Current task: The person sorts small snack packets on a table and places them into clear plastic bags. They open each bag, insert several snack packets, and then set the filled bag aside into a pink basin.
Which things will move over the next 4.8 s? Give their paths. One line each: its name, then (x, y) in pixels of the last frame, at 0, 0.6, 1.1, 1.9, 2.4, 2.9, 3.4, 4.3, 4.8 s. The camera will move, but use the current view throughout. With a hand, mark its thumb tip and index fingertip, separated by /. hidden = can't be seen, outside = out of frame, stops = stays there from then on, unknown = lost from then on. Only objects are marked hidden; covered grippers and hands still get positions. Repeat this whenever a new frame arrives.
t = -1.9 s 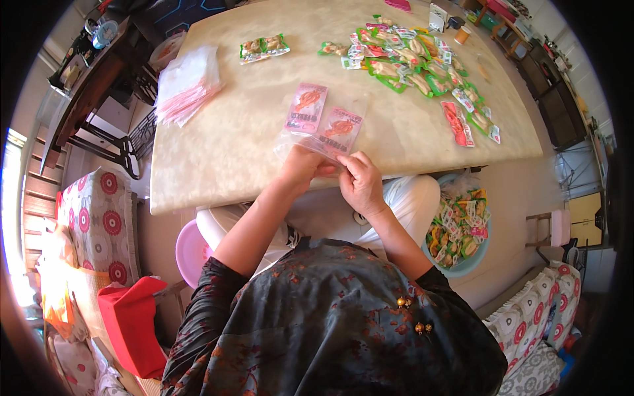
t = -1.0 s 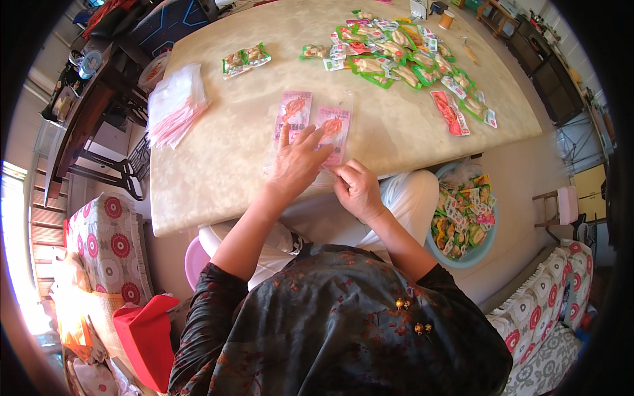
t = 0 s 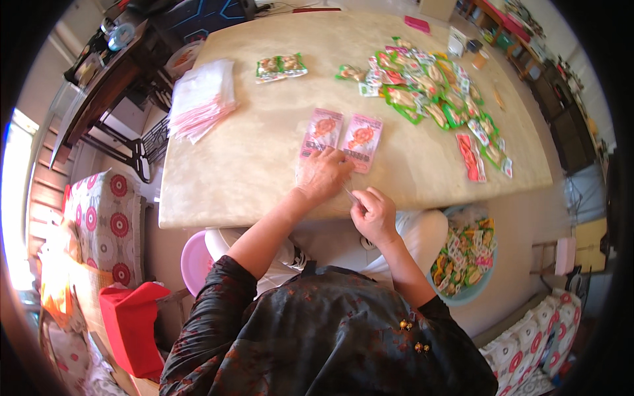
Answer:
pink snack packet: (323, 131) (323, 137) (323, 137) (321, 134) (325, 130) (335, 129) stops
pink snack packet: (362, 143) (362, 143) (362, 143) (360, 144) (365, 136) (367, 154) stops
small green snack packet: (268, 68) (266, 71) (245, 95) (308, 207) (349, 157) (368, 134) (367, 131) (362, 133) (358, 143)
small green snack packet: (292, 65) (292, 65) (292, 65) (292, 65) (292, 65) (292, 65) (292, 65) (261, 104) (252, 210)
left hand: (341, 174)/(349, 167) (272, 82)/(250, 83) (243, 96)/(243, 93) (289, 207)/(297, 204) (339, 159)/(345, 150) (358, 157)/(364, 156) (303, 132)/(305, 139) (257, 111)/(252, 110) (242, 221)/(242, 204)
right hand: (358, 202)/(354, 194) (358, 203)/(356, 200) (356, 200)/(357, 199) (352, 186)/(353, 184) (350, 191)/(346, 183) (357, 193)/(356, 190) (360, 195)/(364, 198) (360, 194)/(365, 195) (357, 183)/(362, 181)

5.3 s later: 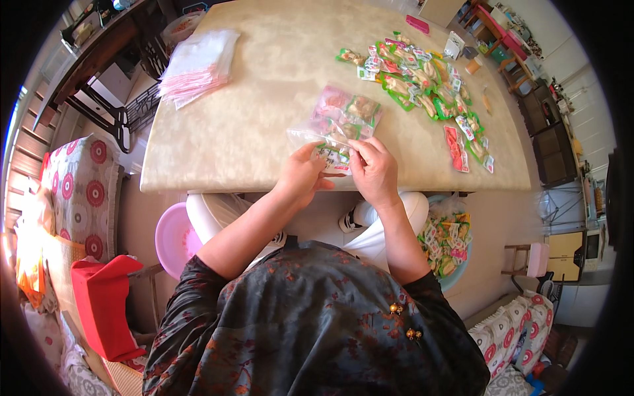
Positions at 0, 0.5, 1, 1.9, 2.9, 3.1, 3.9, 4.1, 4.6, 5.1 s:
clear zip bag: (337, 124) (338, 120) (340, 118) (336, 136) (333, 144) (334, 142) (328, 146) (329, 145) (341, 149) (329, 147)
pink snack packet: (365, 127) (354, 133) (354, 132) (358, 136) (349, 163) (350, 162) (346, 167) stops
small green snack packet: (364, 111) (363, 110) (365, 112) (363, 113) (342, 125) (342, 122) (340, 125) (341, 125) (353, 128) (343, 131)
small green snack packet: (337, 144) (335, 105) (337, 100) (333, 108) (316, 124) (316, 121) (312, 124) (312, 125) (312, 128) (312, 131)
left hand: (324, 160)/(327, 144) (334, 118)/(325, 103) (325, 109)/(330, 104) (283, 159)/(287, 153) (300, 133)/(300, 135) (300, 128)/(298, 131) (298, 133)/(297, 137) (294, 136)/(292, 138) (338, 143)/(338, 136) (299, 144)/(298, 142)
right hand: (354, 150)/(352, 142) (348, 160)/(346, 151) (342, 168)/(339, 159) (346, 186)/(343, 175) (374, 144)/(371, 148) (371, 137)/(369, 141) (349, 141)/(353, 139) (364, 142)/(367, 143) (366, 144)/(369, 147) (363, 150)/(367, 157)

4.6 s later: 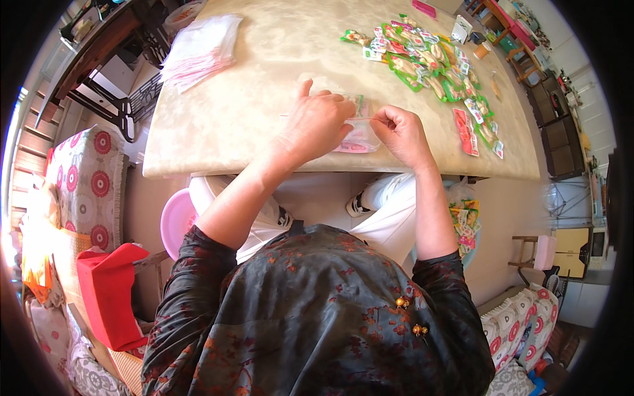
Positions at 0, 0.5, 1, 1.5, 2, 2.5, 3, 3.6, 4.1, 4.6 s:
clear zip bag: (347, 127) (334, 124) (339, 123) (337, 116) (134, 185) (206, 244) (221, 244) (205, 255) hidden hidden
left hand: (343, 121)/(343, 113) (303, 122)/(302, 120) (311, 115)/(313, 112) (330, 137)/(340, 126) (117, 176)/(123, 172) (197, 247)/(197, 246) (220, 250)/(221, 249) (179, 250)/(183, 250) (247, 118)/(233, 103) (293, 100)/(286, 87)
right hand: (372, 122)/(376, 126) (369, 129)/(374, 136) (373, 122)/(375, 130) (372, 104)/(368, 108) (326, 131)/(330, 118) (328, 136)/(329, 119) (330, 141)/(330, 124) (306, 150)/(308, 131) (305, 148)/(309, 136) (392, 74)/(401, 62)

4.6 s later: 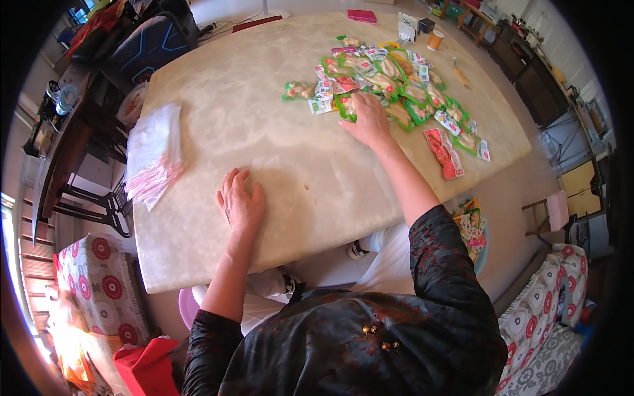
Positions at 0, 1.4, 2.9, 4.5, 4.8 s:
small green snack packet: (299, 90) (271, 108) (251, 154) stops
small green snack packet: (420, 111) (420, 111) (447, 108) (298, 162) (298, 163)
large green snack packet: (355, 106) (359, 121) stops
left hand: (256, 186)/(245, 173) (255, 183)/(250, 174) (261, 181)/(252, 162) (263, 192)/(247, 173) (297, 222)/(275, 184)
right hand: (349, 115)/(353, 98) (272, 122)/(273, 97) (429, 97)/(434, 98) (307, 158)/(309, 141) (315, 160)/(322, 142)

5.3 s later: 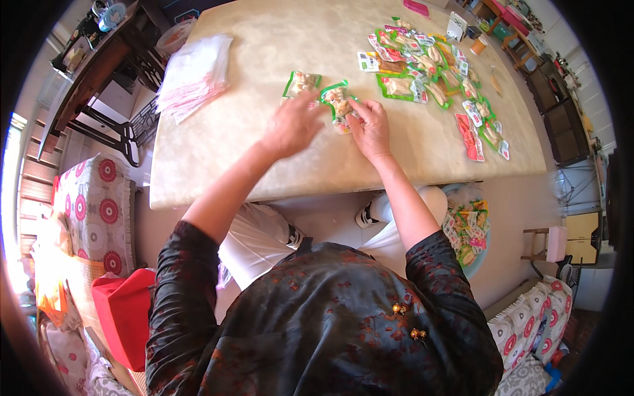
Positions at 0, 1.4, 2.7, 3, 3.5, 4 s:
small green snack packet: (301, 86) (264, 62) (262, 43) stops
small green snack packet: (339, 106) (300, 55) (289, 38) stops
red snack packet: (386, 50) (386, 50) (380, 48) (361, 41) (305, 118) (306, 118)
red snack packet: (470, 137) (470, 137) (470, 137) (470, 137) (466, 129) (419, 140)
left hand: (321, 129)/(325, 112) (299, 66)/(297, 51) (371, 56)/(369, 54) (344, 37)/(344, 38) (275, 142)/(275, 128) (296, 131)/(286, 116)
right hand: (348, 118)/(351, 101) (345, 130)/(347, 124) (334, 127)/(337, 126) (335, 124)/(337, 122) (463, 135)/(471, 132) (424, 145)/(426, 144)

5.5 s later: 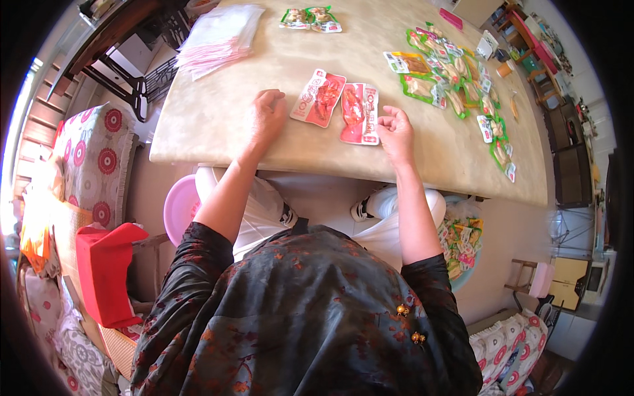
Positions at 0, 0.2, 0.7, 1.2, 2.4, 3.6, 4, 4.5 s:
red snack packet: (319, 98) (319, 98) (319, 98) (317, 90) (281, 52) (279, 47) stops
red snack packet: (360, 114) (375, 122) (384, 128) (353, 108) (308, 49) stops
clear zip bag: hidden hidden hidden hidden (222, 37) (226, 27) (294, 100) (308, 111)
left hand: (280, 99)/(281, 95) (282, 100)/(282, 97) (289, 101)/(291, 90) (338, 112)/(329, 85) (312, 53)/(312, 38) (244, 40)/(241, 41) (329, 120)/(324, 122) (345, 134)/(339, 138)
right hand: (379, 120)/(383, 108) (398, 106)/(392, 91) (391, 137)/(393, 122) (351, 120)/(361, 104) (354, 139)/(359, 123) (351, 134)/(356, 122) (339, 119)/(333, 121) (355, 128)/(348, 132)

